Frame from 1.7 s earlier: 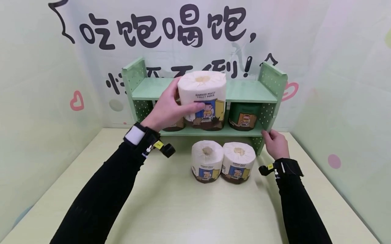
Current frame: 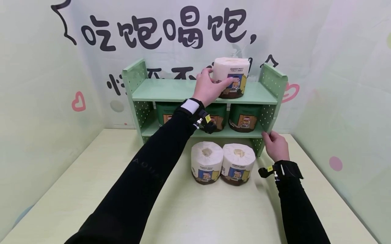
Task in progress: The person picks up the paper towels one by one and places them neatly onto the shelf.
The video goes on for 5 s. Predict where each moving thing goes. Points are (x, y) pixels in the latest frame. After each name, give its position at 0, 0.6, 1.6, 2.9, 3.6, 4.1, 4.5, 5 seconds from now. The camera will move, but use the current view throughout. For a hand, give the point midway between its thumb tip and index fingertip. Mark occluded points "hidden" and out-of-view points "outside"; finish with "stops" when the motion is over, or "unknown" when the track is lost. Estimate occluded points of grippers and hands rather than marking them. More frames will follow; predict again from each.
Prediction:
white wrapped paper roll: (231, 78) (243, 76) stops
left hand: (216, 73) (228, 80) (203, 103) (193, 146) (198, 157) stops

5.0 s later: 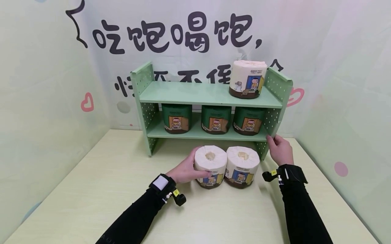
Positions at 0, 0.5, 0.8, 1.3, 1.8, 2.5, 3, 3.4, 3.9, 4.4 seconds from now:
white wrapped paper roll: (211, 167) (209, 168) (210, 167) (211, 165) (212, 162) (211, 156) (208, 140) (207, 121) (203, 98) (202, 91)
left hand: (202, 160) (202, 160) (201, 159) (203, 157) (204, 153) (203, 146) (199, 130) (198, 111) (195, 88) (194, 81)

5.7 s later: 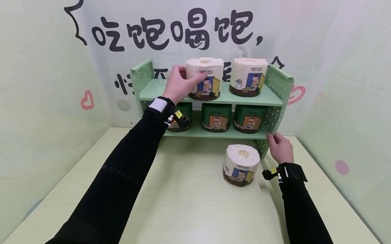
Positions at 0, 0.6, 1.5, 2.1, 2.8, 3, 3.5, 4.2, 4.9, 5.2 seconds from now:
left hand: (191, 72) (196, 71) (191, 66) (196, 80) (213, 117) (218, 130) (224, 147) (229, 154) (229, 159) (231, 163)

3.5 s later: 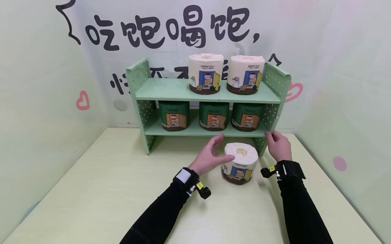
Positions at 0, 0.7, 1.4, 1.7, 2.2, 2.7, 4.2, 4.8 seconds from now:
white wrapped paper roll: (239, 163) (239, 164) (236, 167) (236, 169) (236, 170) (232, 170) (190, 118) (168, 90)
left hand: (222, 145) (227, 153) (227, 157) (229, 162) (228, 162) (223, 160) (180, 103) (156, 76)

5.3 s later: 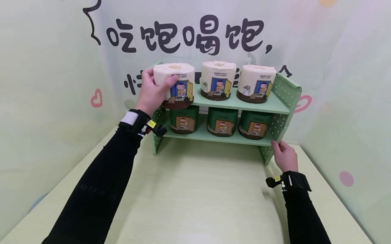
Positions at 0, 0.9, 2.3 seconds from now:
white wrapped paper roll: (175, 86) (179, 80) (180, 77)

